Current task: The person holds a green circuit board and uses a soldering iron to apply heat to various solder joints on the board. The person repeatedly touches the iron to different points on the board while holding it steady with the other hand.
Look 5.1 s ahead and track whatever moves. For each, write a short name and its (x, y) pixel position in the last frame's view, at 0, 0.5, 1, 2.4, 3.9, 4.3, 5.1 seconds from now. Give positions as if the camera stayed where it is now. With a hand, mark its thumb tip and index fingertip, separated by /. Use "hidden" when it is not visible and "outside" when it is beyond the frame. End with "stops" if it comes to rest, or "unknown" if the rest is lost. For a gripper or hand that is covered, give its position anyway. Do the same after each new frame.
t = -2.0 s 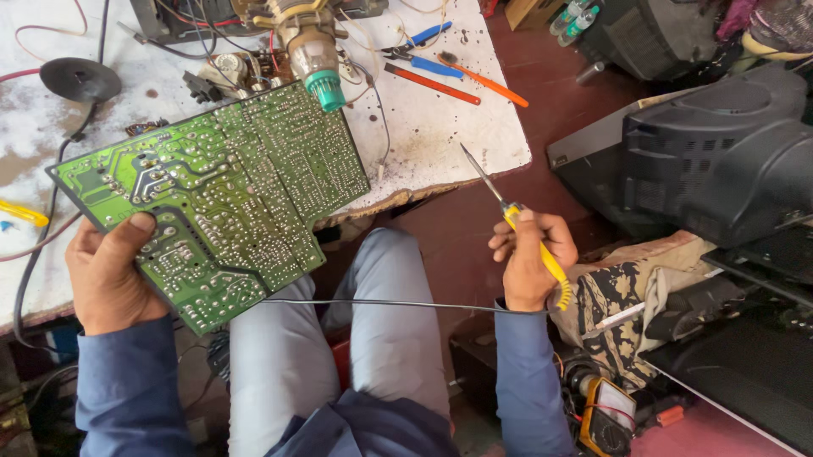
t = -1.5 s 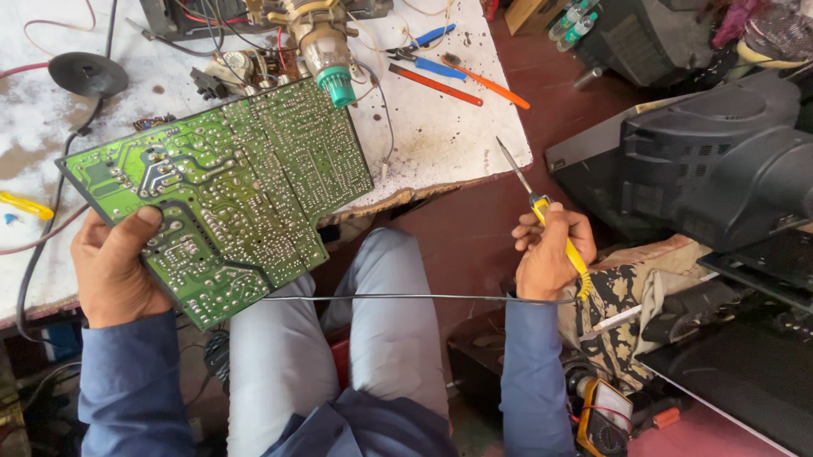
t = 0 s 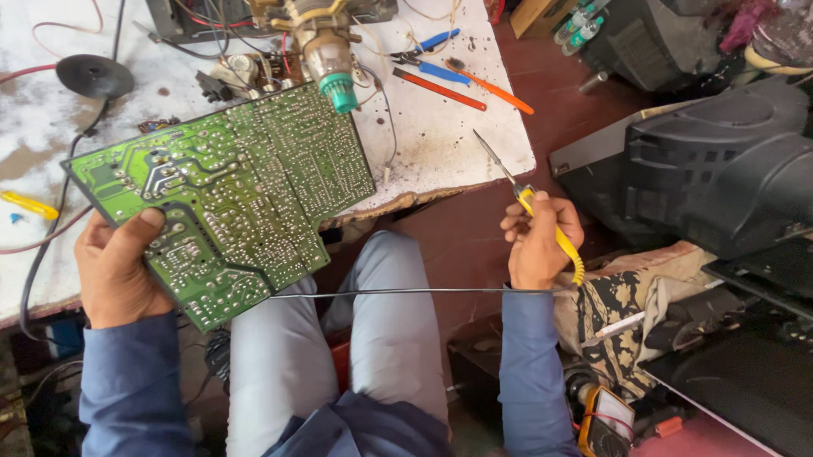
green circuit board: (235, 194) (254, 202) (284, 195) (286, 196) (284, 198) (282, 199) (257, 194)
yellow soldering iron: (525, 197) (512, 217) (379, 208) (358, 212) (359, 214) (406, 212) (554, 234)
left hand: (152, 216)/(151, 193) (180, 216)/(172, 180) (202, 213)/(186, 170) (205, 213)/(188, 172) (202, 213)/(186, 171) (199, 215)/(184, 171) (180, 215)/(177, 188)
right hand: (544, 196)/(535, 207) (532, 209)/(522, 218) (396, 198)/(394, 203) (375, 200)/(372, 206) (377, 204)/(375, 211) (427, 203)/(422, 212) (573, 232)/(565, 241)

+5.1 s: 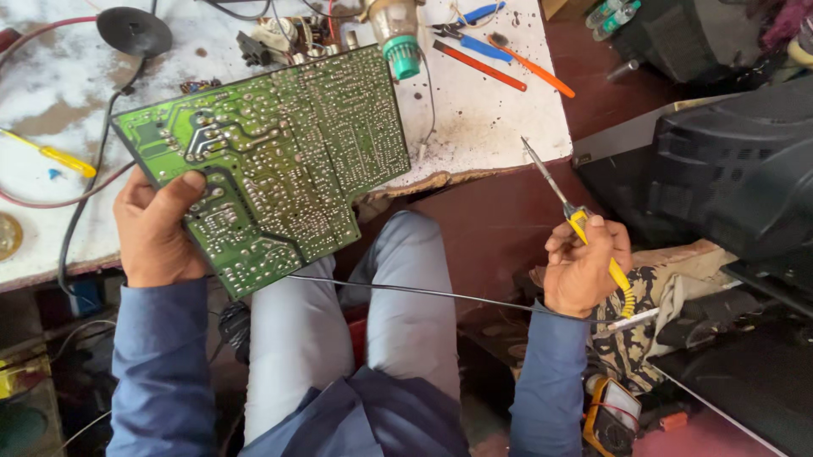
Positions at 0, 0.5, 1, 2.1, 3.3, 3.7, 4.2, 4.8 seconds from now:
green circuit board: (273, 163) (272, 169) (273, 168) (269, 173) (311, 165) stops
yellow soldering iron: (579, 221) (520, 208) (520, 202) (548, 207) (466, 214) (407, 199) (382, 198) (380, 198)
left hand: (193, 179)/(191, 151) (190, 185)/(187, 154) (191, 184)/(188, 153) (189, 184)/(185, 156) (227, 179)/(214, 139) (230, 178)/(214, 134) stops
right hand: (600, 220)/(590, 229) (534, 205)/(530, 206) (535, 199)/(530, 201) (570, 207)/(555, 213) (486, 206)/(479, 211) (426, 186)/(423, 197) (402, 185)/(395, 197) (401, 188)/(395, 194)

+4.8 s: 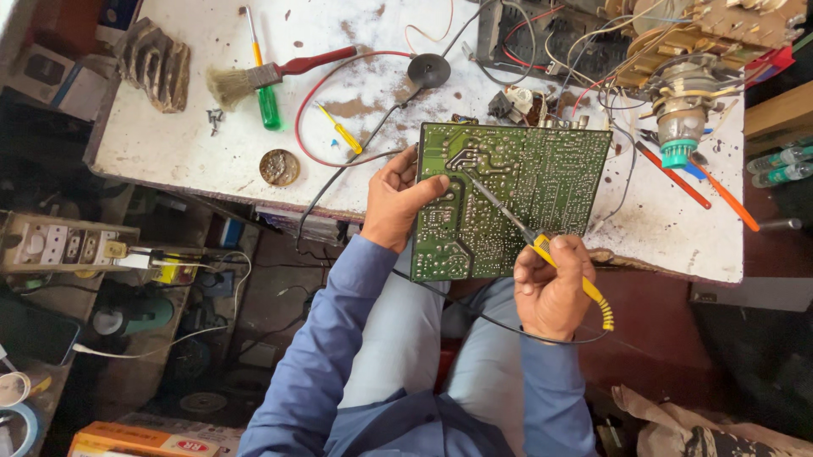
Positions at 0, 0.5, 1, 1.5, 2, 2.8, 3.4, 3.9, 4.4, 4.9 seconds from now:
green circuit board: (504, 197) (504, 196) (504, 194) (505, 195) (498, 195) (492, 188) (492, 190) (488, 191) (486, 188) (485, 184)
yellow soldering iron: (540, 244) (541, 250) (532, 255) (539, 248) (551, 258) (677, 311) (654, 431) (484, 351) (454, 335) (455, 331)
left hand: (442, 184)/(436, 144) (443, 183)/(437, 146) (441, 182)/(436, 145) (444, 182)/(440, 144) (437, 181)/(437, 149) (426, 176)/(428, 146) (422, 181)/(420, 149) (419, 182)/(417, 148) (417, 180)/(411, 143) (417, 180)/(412, 142)
right hand: (564, 242)/(554, 245) (563, 246)/(553, 254) (546, 253)/(544, 245) (560, 247)/(552, 246) (574, 260)/(563, 260) (703, 320)/(684, 315) (697, 439)/(666, 416) (495, 359)/(498, 347) (463, 339)/(464, 329) (465, 334)/(466, 324)

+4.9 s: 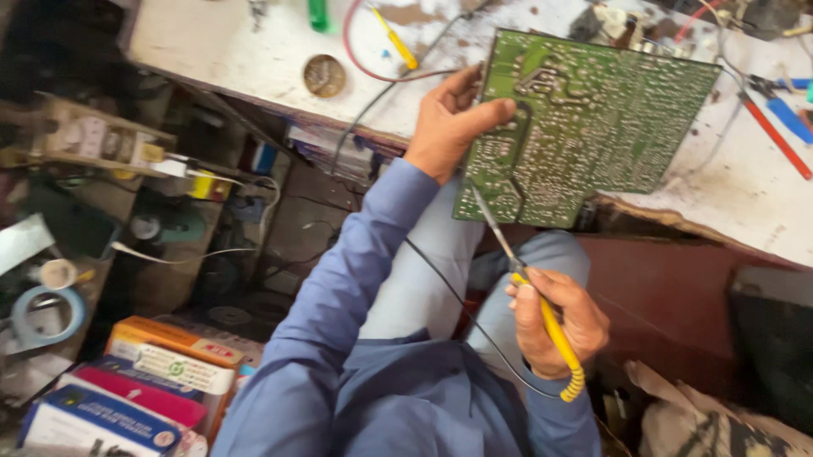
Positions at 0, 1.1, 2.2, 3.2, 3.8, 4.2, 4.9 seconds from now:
yellow soldering iron: (521, 279) (519, 278) (732, 310) (536, 283) (523, 270) stops
right hand: (531, 284)/(534, 273) (531, 282)/(534, 271) (759, 321)/(734, 312) (547, 292)/(551, 282) (533, 277)/(538, 266) (544, 269)/(546, 263) (542, 271)/(543, 261)

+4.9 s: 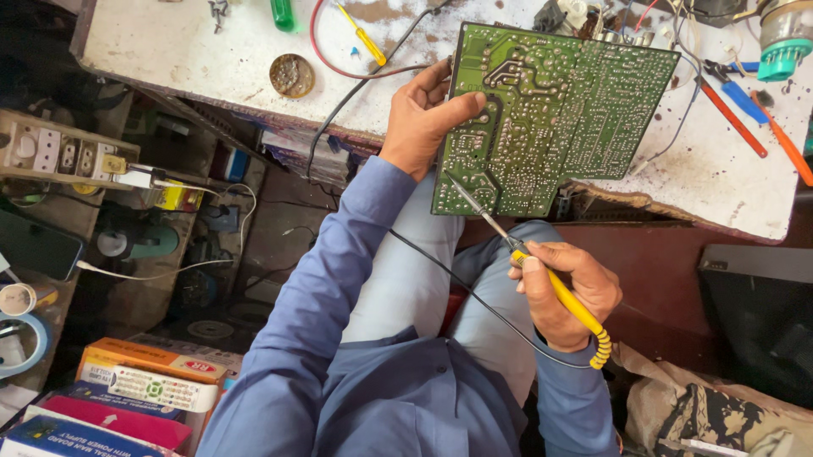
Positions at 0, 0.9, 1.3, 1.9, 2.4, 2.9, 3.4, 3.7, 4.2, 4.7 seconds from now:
green circuit board: (546, 118) (546, 119) (547, 119) (548, 120) (544, 121) (525, 112) (533, 122) (531, 128) (558, 119) (557, 121)
yellow soldering iron: (520, 258) (532, 248) (533, 247) (527, 253) (610, 261) (715, 284) outside (641, 363) (353, 106) (385, 117)
left hand: (477, 104)/(473, 60) (477, 102)/(472, 61) (477, 103)/(472, 61) (477, 104)/(474, 62) (477, 98)/(481, 61) (472, 91)/(480, 68) (464, 102)/(469, 66) (462, 109)/(452, 68) (373, 98)/(435, 72) (486, 114)/(472, 67)
right hand: (533, 258)/(534, 248) (552, 245)/(545, 242) (554, 244)/(545, 244) (544, 251)/(541, 245) (637, 258)/(616, 260) (736, 295)/(718, 285) outside/(809, 429) (662, 337)/(638, 318) (336, 102)/(341, 87) (372, 120)/(377, 106)

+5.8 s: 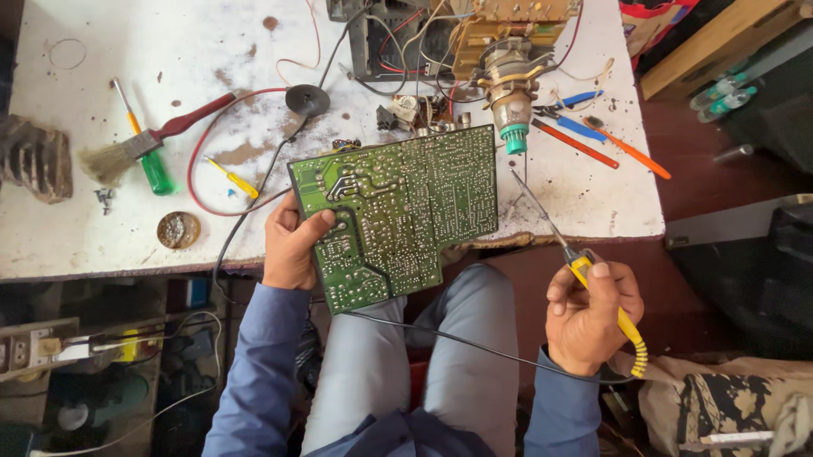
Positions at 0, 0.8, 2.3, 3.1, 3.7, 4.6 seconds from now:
yellow soldering iron: (581, 267) (576, 269) (586, 284) (551, 297) (530, 300) (484, 304)
left hand: (331, 214)/(329, 185) (331, 216)/(328, 185) (322, 210)/(319, 184) (320, 212)/(318, 181) (319, 211)/(316, 176) (294, 201)/(311, 175)
right hand: (603, 268)/(592, 271) (595, 270)/(580, 275) (606, 284)/(595, 291) (566, 296)/(558, 296) (547, 301)/(538, 300) (499, 303)/(492, 297)

